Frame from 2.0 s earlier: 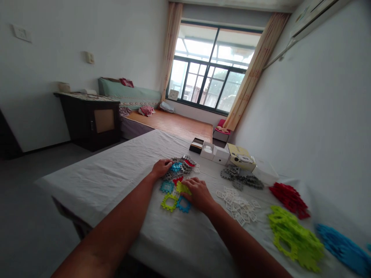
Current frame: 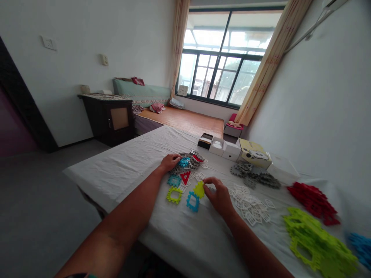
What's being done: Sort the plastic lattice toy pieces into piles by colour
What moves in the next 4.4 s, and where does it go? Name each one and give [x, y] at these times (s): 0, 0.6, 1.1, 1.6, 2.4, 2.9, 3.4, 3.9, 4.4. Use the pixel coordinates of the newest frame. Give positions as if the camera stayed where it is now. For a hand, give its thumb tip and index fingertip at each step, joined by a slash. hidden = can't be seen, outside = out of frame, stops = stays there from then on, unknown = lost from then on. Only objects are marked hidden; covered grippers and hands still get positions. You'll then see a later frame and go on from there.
small lime green tile: [199, 189] [215, 184] [321, 224] hidden hidden hidden hidden hidden hidden
red square tile: [197, 158] [197, 158] [197, 158] [197, 158] [195, 169] [224, 202] outside [301, 198] hidden
right hand: [206, 186]/[205, 184] [220, 183]/[220, 177] [334, 223]/[334, 222] [199, 187]/[196, 178] [198, 174]/[197, 166] [230, 208]/[224, 196] outside [309, 199]/[312, 198] [206, 178]/[203, 169]

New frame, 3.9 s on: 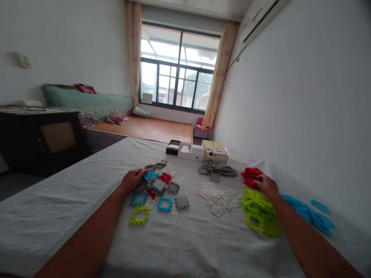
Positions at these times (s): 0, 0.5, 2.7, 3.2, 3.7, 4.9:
red square tile: [165, 178] [165, 178] hidden [264, 188] hidden hidden
right hand: [256, 181]/[257, 179] [175, 187]/[172, 178] unknown

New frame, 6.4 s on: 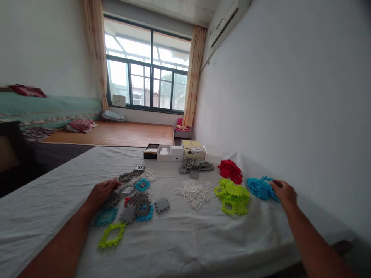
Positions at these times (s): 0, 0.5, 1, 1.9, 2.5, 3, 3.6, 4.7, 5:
grey solid square tile: [162, 205] [162, 205] [162, 205] [162, 207] [196, 173] hidden hidden hidden hidden
grey lattice tile: [143, 208] [143, 208] [143, 208] [143, 208] [143, 208] [143, 208] [172, 178] hidden hidden
grey solid square tile: [128, 214] [128, 214] [128, 214] [128, 214] [128, 214] [128, 214] [128, 214] [128, 214] [133, 221]
right hand: [270, 181]/[271, 182] [283, 183]/[281, 184] [274, 174]/[273, 178] [161, 216]/[153, 204] [196, 170]/[199, 165] [167, 190]/[164, 184] [171, 184]/[172, 177] [141, 229]/[138, 218] [136, 235]/[135, 215]

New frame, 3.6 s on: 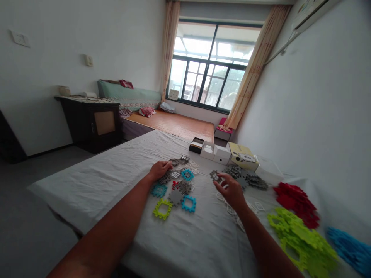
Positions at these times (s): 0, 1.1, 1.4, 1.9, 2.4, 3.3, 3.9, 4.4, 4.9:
grey solid square tile: [176, 197] [176, 197] [181, 204] [235, 179] hidden hidden hidden hidden hidden
grey lattice tile: [183, 188] [183, 188] [183, 188] [183, 188] [183, 188] [231, 176] hidden hidden hidden
grey lattice tile: hidden [187, 188] [187, 188] [187, 188] [187, 188] [187, 188] [187, 188] [187, 193] [229, 176]
right hand: [217, 184]/[218, 177] [187, 215]/[185, 202] [182, 218]/[183, 199] [230, 180]/[233, 176] [208, 189]/[207, 178] [227, 181]/[230, 174] [224, 178]/[224, 170] [189, 203]/[186, 195] [226, 180]/[229, 174]

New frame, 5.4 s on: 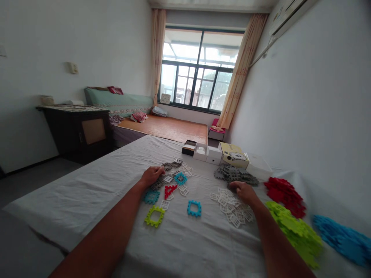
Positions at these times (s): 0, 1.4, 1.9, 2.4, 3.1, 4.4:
blue square frame tile: [194, 208] [194, 208] [224, 196] [370, 257] hidden hidden
right hand: [240, 189]/[231, 184] [195, 218]/[190, 203] [225, 201]/[220, 190] [359, 247]/[369, 248] [184, 187]/[184, 178] [303, 224]/[300, 211]

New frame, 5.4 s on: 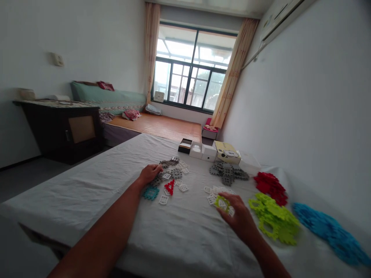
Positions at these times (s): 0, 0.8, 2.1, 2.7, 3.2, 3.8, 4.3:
red triangle tile: [169, 187] [169, 187] [277, 190] hidden hidden hidden hidden
translucent teal square tile: [151, 193] [151, 193] [151, 193] [151, 193] [156, 200] [263, 194] [305, 213]
right hand: [221, 209]/[219, 195] [186, 206]/[181, 193] [279, 184]/[281, 186] [173, 200]/[170, 193] [156, 207]/[152, 194] [261, 199]/[261, 190] [301, 211]/[304, 204]

